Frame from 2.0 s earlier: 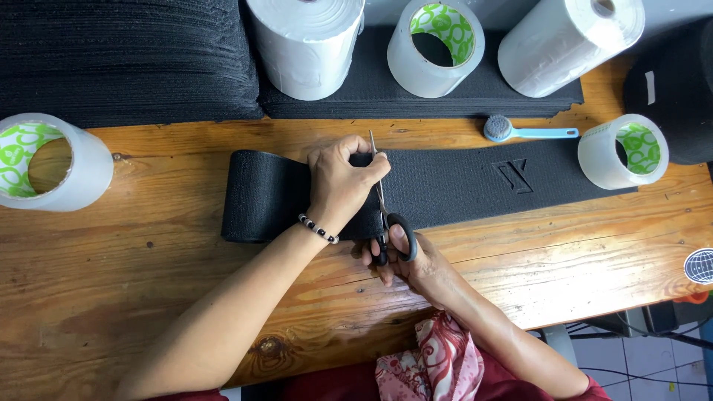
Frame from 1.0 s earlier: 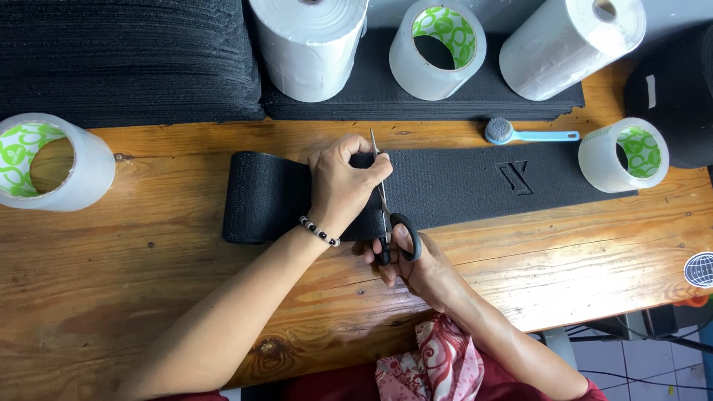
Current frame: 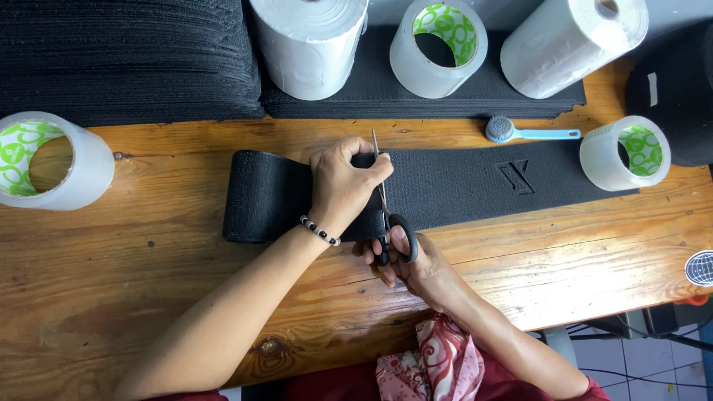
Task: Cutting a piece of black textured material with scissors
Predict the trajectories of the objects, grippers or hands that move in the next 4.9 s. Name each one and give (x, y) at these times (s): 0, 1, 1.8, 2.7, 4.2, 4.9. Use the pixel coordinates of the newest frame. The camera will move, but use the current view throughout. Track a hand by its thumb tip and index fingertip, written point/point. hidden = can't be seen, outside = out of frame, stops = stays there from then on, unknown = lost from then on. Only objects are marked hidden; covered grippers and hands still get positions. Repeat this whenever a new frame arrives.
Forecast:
left hand: (384, 156)/(378, 157) (386, 155)/(378, 157) (386, 156)/(377, 159) (384, 157)/(377, 158) (364, 146)/(359, 167) (365, 142)/(355, 162)

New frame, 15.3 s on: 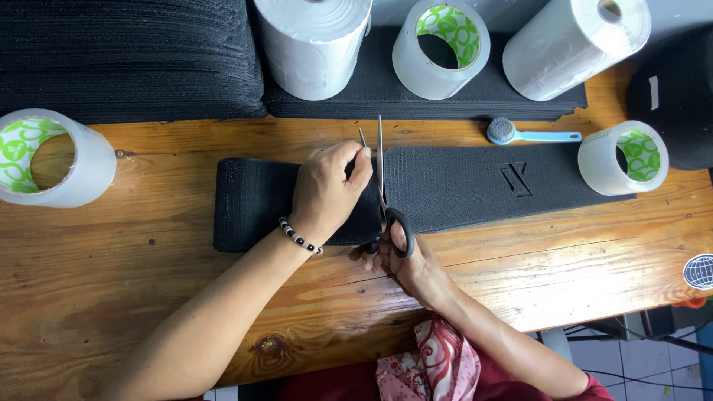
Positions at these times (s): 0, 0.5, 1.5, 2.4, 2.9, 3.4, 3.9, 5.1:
right hand: (397, 224)/(360, 237) (393, 223)/(361, 243) (389, 232)/(360, 240) (400, 233)/(361, 241) (399, 233)/(361, 242) (395, 226)/(361, 245) (386, 225)/(362, 259) (388, 224)/(374, 270)

